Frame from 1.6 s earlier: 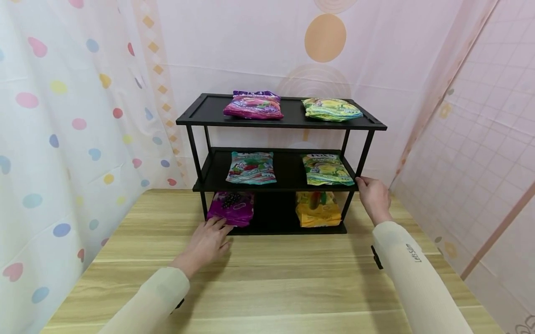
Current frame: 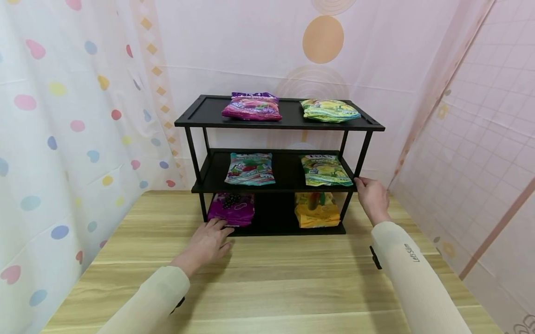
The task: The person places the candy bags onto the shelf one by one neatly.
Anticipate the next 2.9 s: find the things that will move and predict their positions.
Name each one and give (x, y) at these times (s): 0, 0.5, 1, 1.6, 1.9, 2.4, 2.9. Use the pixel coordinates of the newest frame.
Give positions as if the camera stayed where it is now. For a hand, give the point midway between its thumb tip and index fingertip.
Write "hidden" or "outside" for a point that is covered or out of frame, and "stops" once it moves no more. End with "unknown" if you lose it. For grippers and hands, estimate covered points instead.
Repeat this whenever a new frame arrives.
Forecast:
left hand: (222, 235) (216, 233) (203, 230) (188, 224) (184, 223) (181, 217) unknown
right hand: (342, 177) (342, 177) (345, 184) (365, 199) (365, 199) (359, 201) unknown

